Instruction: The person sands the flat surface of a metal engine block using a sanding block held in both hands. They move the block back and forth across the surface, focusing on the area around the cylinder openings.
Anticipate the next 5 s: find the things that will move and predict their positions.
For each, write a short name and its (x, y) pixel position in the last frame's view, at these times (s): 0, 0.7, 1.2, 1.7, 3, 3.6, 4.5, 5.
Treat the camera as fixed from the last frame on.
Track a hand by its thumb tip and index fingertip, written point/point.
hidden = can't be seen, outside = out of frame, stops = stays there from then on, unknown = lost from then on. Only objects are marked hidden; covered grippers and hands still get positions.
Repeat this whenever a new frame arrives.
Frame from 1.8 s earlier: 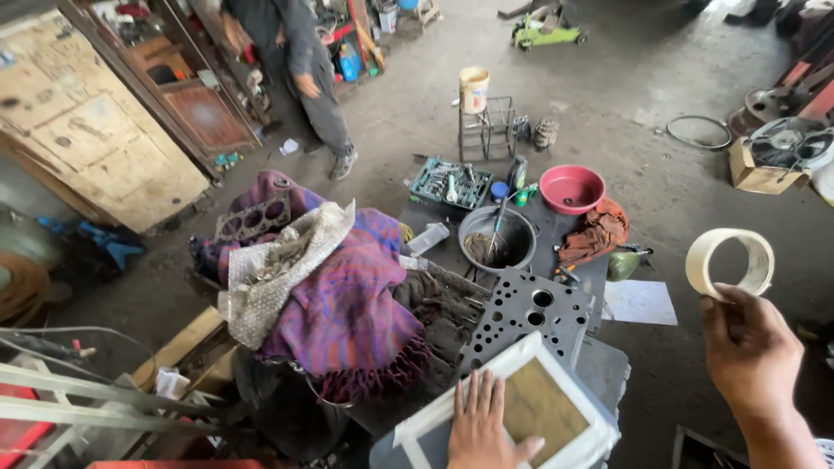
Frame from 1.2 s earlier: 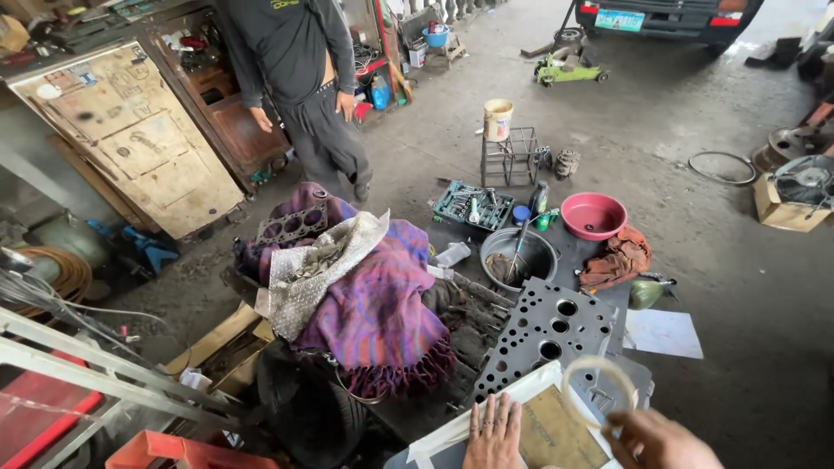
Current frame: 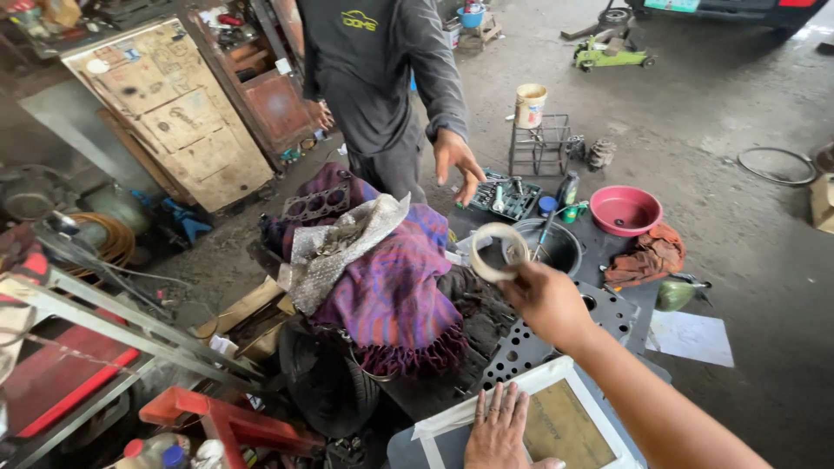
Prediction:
roll of masking tape: (499, 251) (469, 157) (368, 106) hidden hidden hidden hidden hidden
left hand: (560, 463)/(523, 391) (543, 447)/(523, 393) (555, 458)/(525, 398) outside/(530, 404) (522, 418)/(527, 394) (521, 426)/(524, 393) (527, 431)/(524, 390) (554, 461)/(521, 392)
right hand: (502, 286)/(506, 276) (484, 210)/(481, 172) unknown

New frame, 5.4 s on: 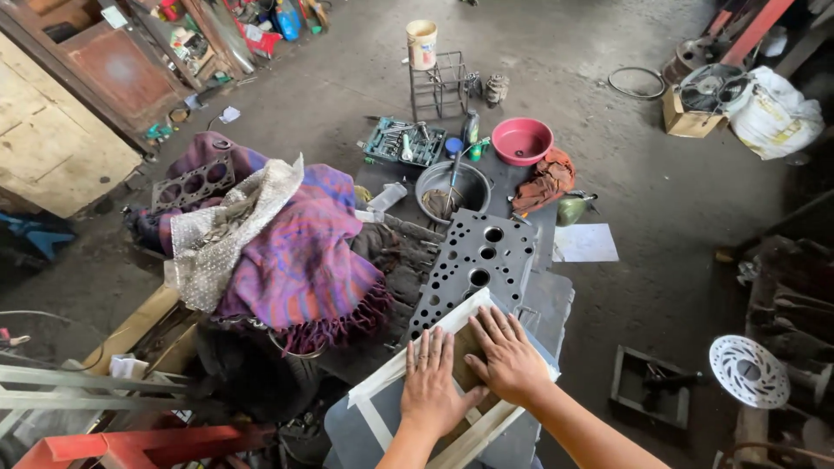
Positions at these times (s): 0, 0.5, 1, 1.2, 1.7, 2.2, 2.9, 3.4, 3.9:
flat sanding plate with taped sandpaper: (446, 388) (445, 403) (467, 272) (462, 288) (423, 413) (444, 296) (421, 387) (436, 333) (446, 295)
left hand: (487, 388)/(447, 334) (478, 421)/(445, 358) (500, 271)/(473, 228) (496, 286)/(466, 243) (411, 408)/(418, 379) (479, 287)/(445, 247) (443, 396)/(417, 351) (475, 329)/(435, 287) (481, 281)/(441, 248)
right hand: (464, 358)/(469, 316) (458, 377)/(471, 333) (483, 237)/(489, 214) (478, 250)/(483, 225) (433, 396)/(440, 353) (459, 257)/(461, 230) (432, 361)/(437, 320) (449, 295)/(450, 266) (455, 256)/(452, 228)

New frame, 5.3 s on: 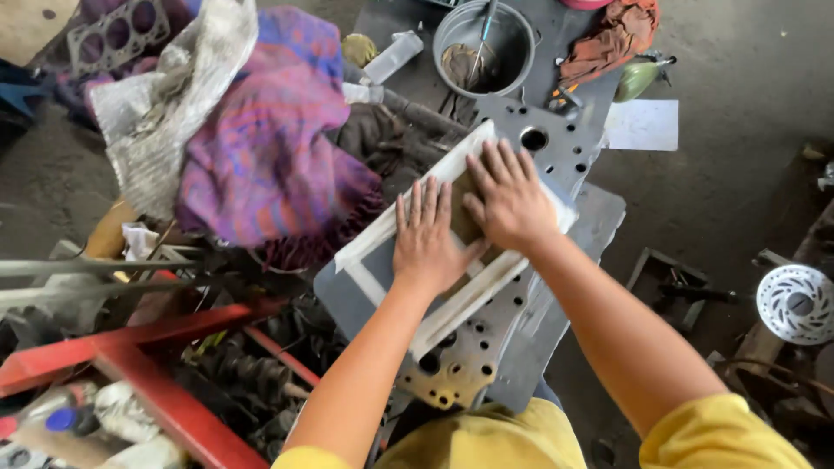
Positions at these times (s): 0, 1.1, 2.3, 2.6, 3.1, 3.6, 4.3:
flat sanding plate with taped sandpaper: (446, 244) (469, 167) (477, 162) (468, 198) (398, 391) (473, 167) (395, 383)
left hand: (487, 249)/(448, 184) (515, 164)/(471, 110) (525, 158)/(477, 104) (510, 200)/(467, 140) (443, 412)/(405, 336) (521, 166)/(475, 108) (441, 398)/(403, 327)
right hand: (463, 200)/(470, 156) (485, 121)/(492, 81) (496, 118)/(500, 78) (485, 156)/(491, 112) (419, 359)/(427, 310) (492, 125)/(498, 83) (420, 351)/(430, 302)

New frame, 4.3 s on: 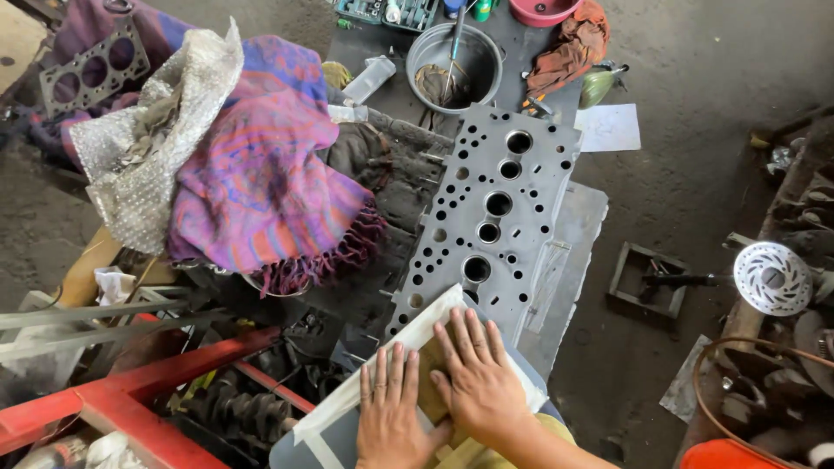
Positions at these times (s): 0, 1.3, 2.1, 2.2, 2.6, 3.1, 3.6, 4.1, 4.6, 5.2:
flat sanding plate with taped sandpaper: (410, 406) (406, 402) (466, 171) (465, 173) (468, 172) (461, 188) stops
left hand: (456, 418)/(412, 348) (450, 413)/(408, 347) (507, 164)/(458, 116) (505, 166)/(464, 125) (496, 210)/(477, 165) stops
right hand: (432, 370)/(438, 320) (427, 369)/(433, 318) (503, 131)/(506, 97) (529, 176)/(535, 142) (500, 429)/(497, 396) (452, 464)/(452, 405) (456, 467)/(464, 401) (465, 453)/(479, 391) (491, 444)/(489, 378) (500, 409)/(501, 348)

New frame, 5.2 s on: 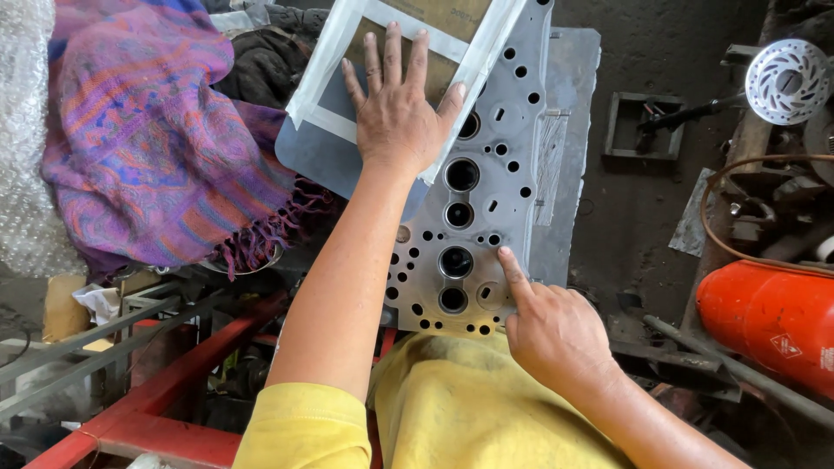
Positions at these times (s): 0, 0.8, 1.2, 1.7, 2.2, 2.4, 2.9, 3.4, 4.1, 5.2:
flat sanding plate with taped sandpaper: (410, 72) (411, 63) (415, 53) (412, 49) (411, 56) (414, 57) (422, 59) (415, 54) (415, 45) (447, 217)
left hand: (459, 86)/(422, 31) (460, 87)/(421, 32) (458, 93)/(420, 36) (458, 97)/(420, 37) (466, 99)/(431, 41) (468, 95)/(434, 36) (472, 98)/(437, 33) (466, 95)/(434, 35) (472, 35)/outside (499, 203)/(431, 153)
right hand: (521, 313)/(507, 249) (504, 299)/(491, 234) (505, 224)/(498, 159) (508, 225)/(495, 164) (510, 227)/(500, 195) (491, 237)/(498, 182) (540, 194)/(544, 155) (525, 190)/(527, 151) outside (442, 163)/(429, 100)

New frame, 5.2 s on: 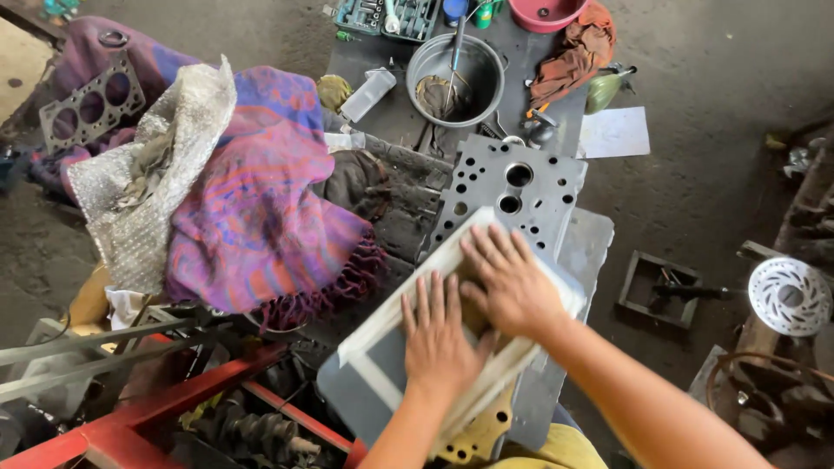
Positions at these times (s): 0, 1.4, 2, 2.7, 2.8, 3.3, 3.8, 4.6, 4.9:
flat sanding plate with taped sandpaper: (451, 334) (460, 255) (442, 320) (451, 240) (455, 198) (425, 358) (438, 372) (434, 361) (421, 421)
left hand: (497, 334)/(452, 278) (505, 261)/(464, 202) (489, 314)/(446, 262) (495, 240)/(455, 185) (498, 199)/(457, 148) (473, 358)/(434, 298) (489, 361)/(443, 305) (482, 367)/(442, 302) (474, 420)/(433, 355)
right hand: (458, 288)/(461, 239) (470, 216)/(465, 174) (453, 273)/(450, 230) (460, 197)/(458, 158) (463, 159)/(458, 119) (440, 309)/(435, 265) (450, 318)/(446, 272) (448, 316)/(446, 270) (441, 373)/(441, 323)

